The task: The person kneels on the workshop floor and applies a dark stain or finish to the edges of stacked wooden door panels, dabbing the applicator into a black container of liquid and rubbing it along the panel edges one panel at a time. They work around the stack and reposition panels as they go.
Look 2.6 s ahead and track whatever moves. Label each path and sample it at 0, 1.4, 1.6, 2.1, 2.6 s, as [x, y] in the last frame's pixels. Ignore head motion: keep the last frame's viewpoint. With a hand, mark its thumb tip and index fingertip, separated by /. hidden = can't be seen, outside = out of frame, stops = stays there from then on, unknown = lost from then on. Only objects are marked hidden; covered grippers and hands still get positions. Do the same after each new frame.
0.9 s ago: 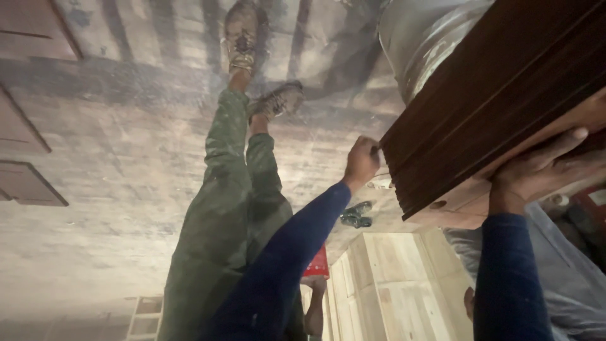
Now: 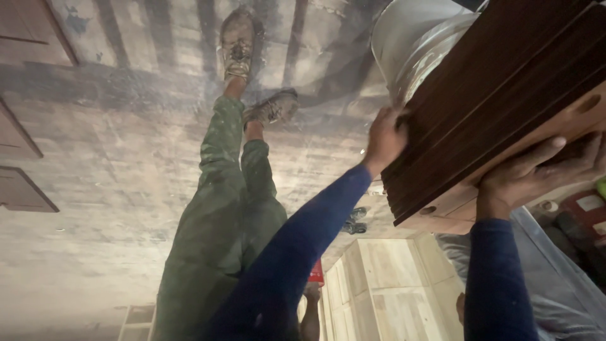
small dark stain applicator pad: [401, 120] [458, 44] [405, 109] [448, 55] [464, 31]
left hand: [402, 124]/[403, 104] [455, 42]/[467, 22] [404, 110]/[410, 98] [445, 61]/[449, 42] [474, 31]/[481, 20]
right hand: [551, 150]/[593, 141] [550, 142]/[596, 133] [552, 145]/[595, 137] [552, 141]/[593, 137] [564, 134]/[599, 135]

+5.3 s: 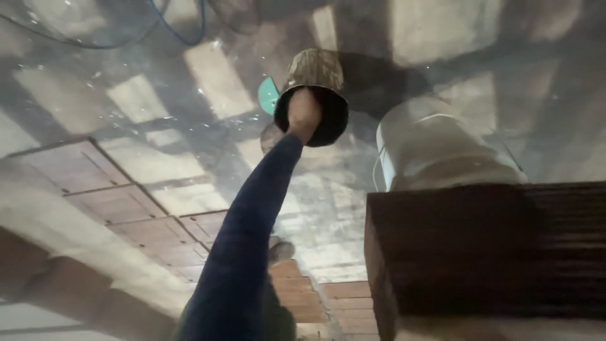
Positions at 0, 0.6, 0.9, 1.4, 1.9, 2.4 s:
small dark stain applicator pad: hidden [303, 130] [299, 158] [292, 210] [283, 270] [381, 331]
left hand: [313, 101]/[311, 97] [308, 134]/[304, 128] [302, 173]/[311, 154] [289, 195]/[292, 186] [292, 280]/[286, 257] [372, 332]/[378, 325]
right hand: outside/[509, 336] [462, 323]/[437, 304] outside/[446, 338] outside outside outside

